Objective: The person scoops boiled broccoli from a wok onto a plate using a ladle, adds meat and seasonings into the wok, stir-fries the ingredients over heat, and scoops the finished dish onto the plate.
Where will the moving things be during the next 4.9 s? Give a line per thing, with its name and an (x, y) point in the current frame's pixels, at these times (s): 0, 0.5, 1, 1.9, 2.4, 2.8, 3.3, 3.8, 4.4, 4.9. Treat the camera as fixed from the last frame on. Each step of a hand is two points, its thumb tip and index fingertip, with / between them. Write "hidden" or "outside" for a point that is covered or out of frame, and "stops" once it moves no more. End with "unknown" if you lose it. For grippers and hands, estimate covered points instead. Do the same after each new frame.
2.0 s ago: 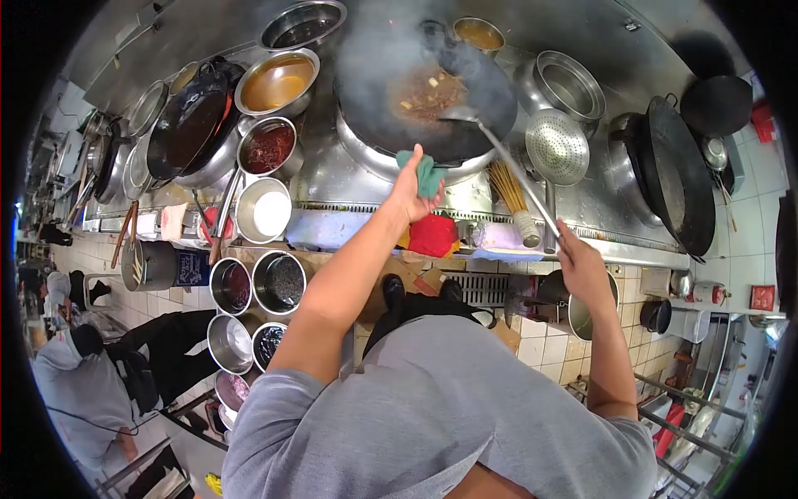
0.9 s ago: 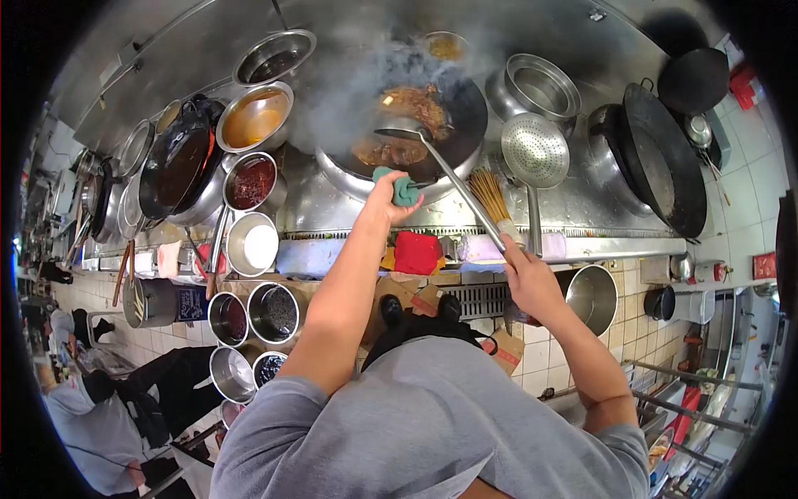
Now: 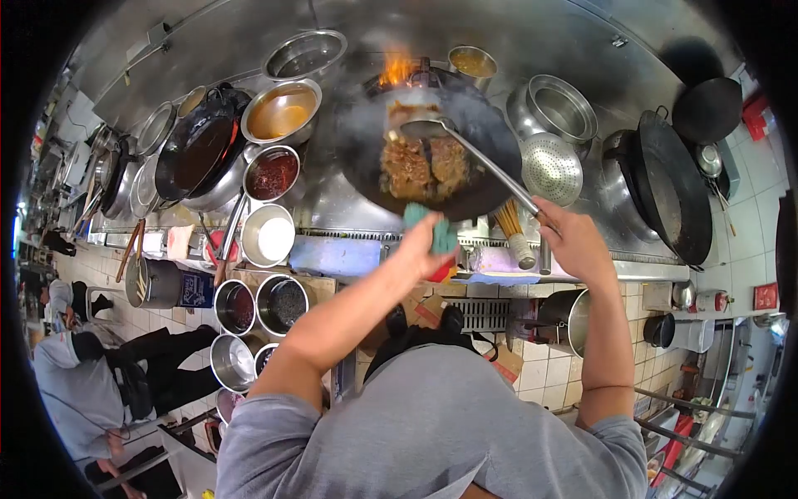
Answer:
black wok with loop handles: (429, 152) (427, 149) (420, 129) (420, 129) (420, 129) (423, 128) (426, 126) (430, 156) (425, 138) (431, 149)
long steel ladle with wooden grip: (481, 157) (474, 147) (483, 173) (291, 130) (419, 144) (449, 150) (457, 164) (510, 219) (483, 185) (479, 171)
green cloth: (433, 230) (429, 246) (423, 237) (319, 296) (362, 257) (426, 196) (427, 194) (435, 228) (430, 214) (434, 244)
left hand: (440, 218)/(443, 222) (438, 229)/(438, 233) (415, 210)/(439, 232) (318, 287)/(331, 279) (369, 246)/(373, 245) (410, 171)/(432, 187) (434, 180)/(436, 184) (441, 207)/(442, 212) (434, 202)/(438, 208) (439, 229)/(442, 232)
right hand: (547, 229)/(540, 199) (529, 220)/(523, 191) (498, 269)/(503, 263) (308, 162)/(312, 153) (455, 210)/(453, 193) (473, 191)/(470, 193) (494, 223)/(495, 203) (590, 291)/(579, 252) (551, 256)/(542, 220) (531, 239)/(525, 207)

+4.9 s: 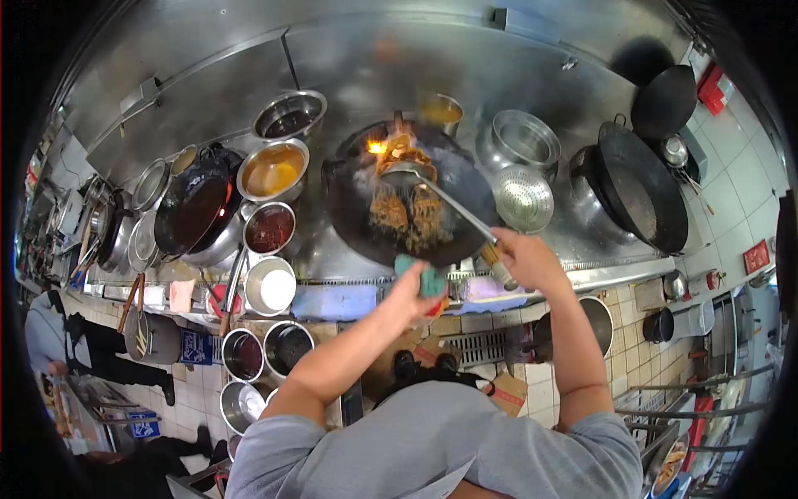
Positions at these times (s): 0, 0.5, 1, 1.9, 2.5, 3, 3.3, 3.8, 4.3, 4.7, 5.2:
black wok with loop handles: (411, 195) (416, 193) (413, 203) (415, 229) (576, 347) (584, 416) (589, 414) (581, 414) (577, 420) (573, 425) (578, 434)
long steel ladle with wooden grip: (454, 206) (493, 204) (434, 232) (495, 299) (596, 468) outside outside outside outside outside outside
green cloth: (424, 277) (429, 279) (404, 282) (384, 328) (523, 405) (547, 427) (557, 418) (551, 412) (548, 416) (546, 418) (547, 425)
left hand: (427, 263)/(430, 266) (435, 269)/(431, 265) (412, 268)/(413, 272) (396, 318)/(392, 317) (534, 402)/(530, 409) (555, 428)/(552, 430) (564, 421)/(560, 422) (558, 416)/(552, 419) (556, 420)/(549, 423) (555, 423)/(546, 425) (553, 432)/(547, 429)
right hand: (506, 256)/(498, 230) (511, 238)/(511, 229) (471, 253)/(465, 257) (515, 356)/(505, 351) outside/(561, 497) outside outside outside outside outside outside

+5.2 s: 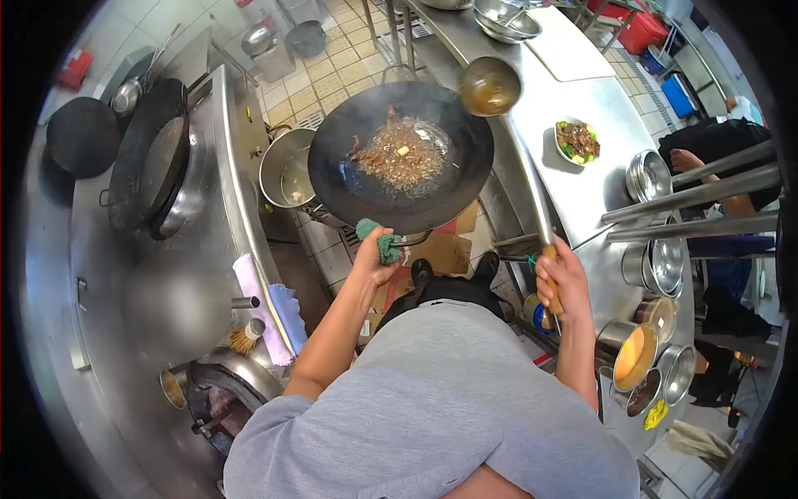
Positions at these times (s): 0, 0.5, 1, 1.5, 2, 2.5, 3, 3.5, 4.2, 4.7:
black wok with loop handles: (400, 157) (400, 172) (397, 181) (377, 186) (392, 188) (389, 170) (375, 179) (388, 190) (402, 185) (404, 163)
long steel ladle with wooden grip: (529, 181) (424, 183) (412, 219) (452, 192) (403, 221) (482, 207) (615, 206) (630, 195) (614, 198) (511, 163)
green cloth: (380, 241) (388, 246) (392, 239) (355, 256) (375, 251) (360, 255) (350, 251) (363, 261) (377, 256) (382, 247)
left hand: (388, 228)/(388, 234) (394, 234)/(393, 237) (399, 230)/(399, 233) (364, 247)/(364, 247) (381, 242)/(382, 244) (367, 240)/(367, 246) (356, 236)/(358, 242) (366, 245)/(370, 251) (384, 242)/(385, 247) (390, 235)/(392, 239)
right hand: (546, 259)/(545, 232) (473, 246)/(470, 220) (469, 259)/(456, 252) (485, 249)/(479, 228) (481, 261)/(459, 253) (524, 273)/(509, 252) (612, 278)/(615, 255) (616, 281)/(631, 258) (587, 286)/(608, 264) (543, 254)/(544, 225)

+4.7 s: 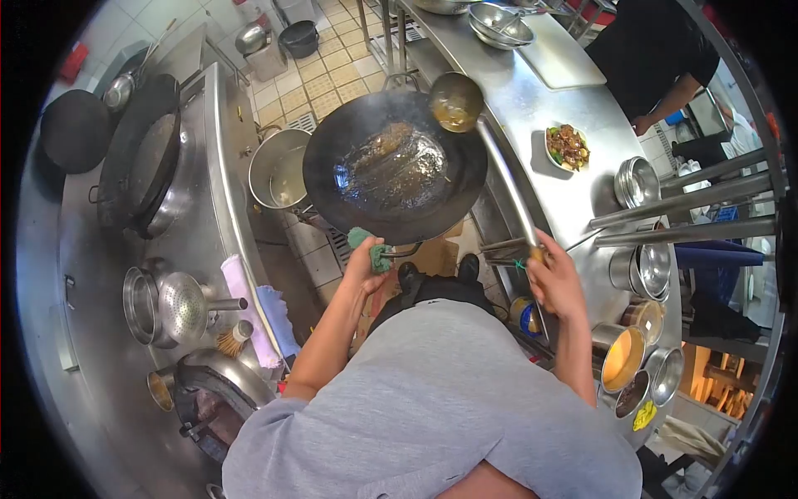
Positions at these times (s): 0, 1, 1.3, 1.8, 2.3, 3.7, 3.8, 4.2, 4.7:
black wok with loop handles: (395, 166) (399, 195) (392, 204) (393, 203) (380, 195) (392, 232) (393, 236) (349, 218) (172, 369)
long steel ladle with wooden grip: (501, 168) (430, 234) (473, 215) (424, 246) (456, 225) (646, 213) (628, 217) (604, 203) (236, 271)
green cloth: (372, 249) (374, 250) (353, 273) (360, 262) (338, 263) (369, 297) (369, 303) (346, 337) (238, 416)
left hand: (380, 238)/(381, 242) (382, 242)/(381, 244) (362, 266)/(363, 267) (369, 255)/(368, 256) (347, 255)/(347, 256) (373, 281)/(376, 285) (374, 287)/(376, 290) (340, 318)/(352, 319) (227, 408)/(235, 406)
right hand: (532, 259)/(534, 230) (495, 281)/(476, 271) (494, 270)/(493, 246) (497, 294)/(474, 286) (489, 276)/(485, 251) (630, 303)/(642, 278) (616, 302)/(624, 281) (607, 276)/(591, 256) (315, 287)/(299, 307)

